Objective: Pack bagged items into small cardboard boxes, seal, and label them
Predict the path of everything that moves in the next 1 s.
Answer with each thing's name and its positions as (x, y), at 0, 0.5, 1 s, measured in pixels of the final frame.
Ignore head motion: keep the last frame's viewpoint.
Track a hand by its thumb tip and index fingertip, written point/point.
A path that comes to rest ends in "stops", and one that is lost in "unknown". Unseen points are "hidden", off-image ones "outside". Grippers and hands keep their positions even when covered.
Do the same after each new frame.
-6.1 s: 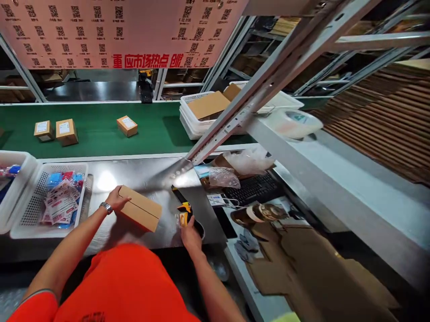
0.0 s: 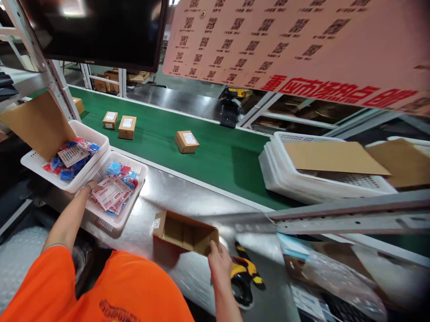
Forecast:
right hand: (211, 239)/(209, 241) (212, 239)/(210, 241) (209, 234)/(214, 234)

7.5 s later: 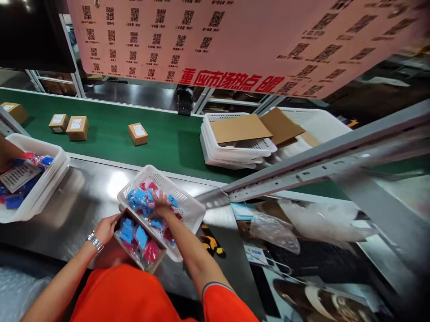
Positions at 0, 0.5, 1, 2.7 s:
bunch of red and blue bagged items: (157, 204) (156, 206) (170, 204) hidden
right hand: (151, 220)/(151, 192) (159, 212)/(155, 200) (161, 218)/(168, 201) (125, 229)/(122, 228)

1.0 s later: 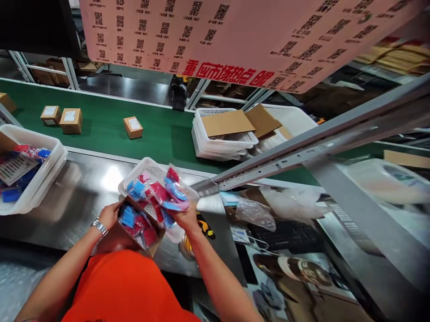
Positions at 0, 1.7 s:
right hand: (162, 206)/(168, 189) (126, 218)/(123, 218)

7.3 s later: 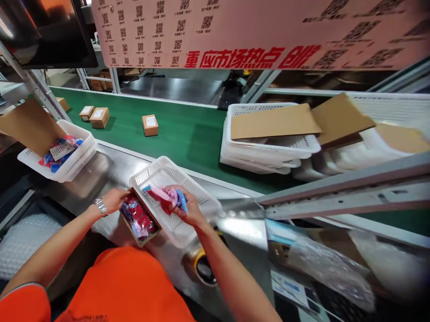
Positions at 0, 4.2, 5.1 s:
small brown cardboard box: (140, 219) (138, 213) (135, 209)
bunch of red and blue bagged items: (168, 198) (136, 211) hidden
left hand: (126, 200)/(131, 198) (136, 222)/(137, 208) (138, 203)/(134, 188)
right hand: (166, 206)/(165, 191) (140, 211)/(135, 208) (137, 230)/(140, 210)

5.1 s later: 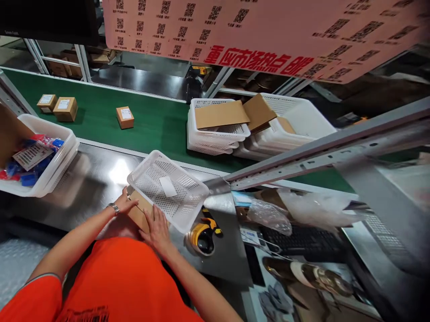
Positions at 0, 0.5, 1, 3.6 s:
small brown cardboard box: (139, 211) (144, 215) (147, 216) (146, 218)
yellow and black tape dispenser: (204, 235) (204, 235) (204, 235) (220, 249)
white perforated plastic basket: (168, 190) (168, 190) (167, 177) (173, 179)
left hand: (139, 204)/(129, 189) (138, 200)/(136, 191) (136, 200)/(136, 188) (186, 228)/(187, 204)
right hand: (141, 231)/(143, 211) (159, 219)/(157, 207) (180, 202)/(176, 204) (239, 250)/(230, 241)

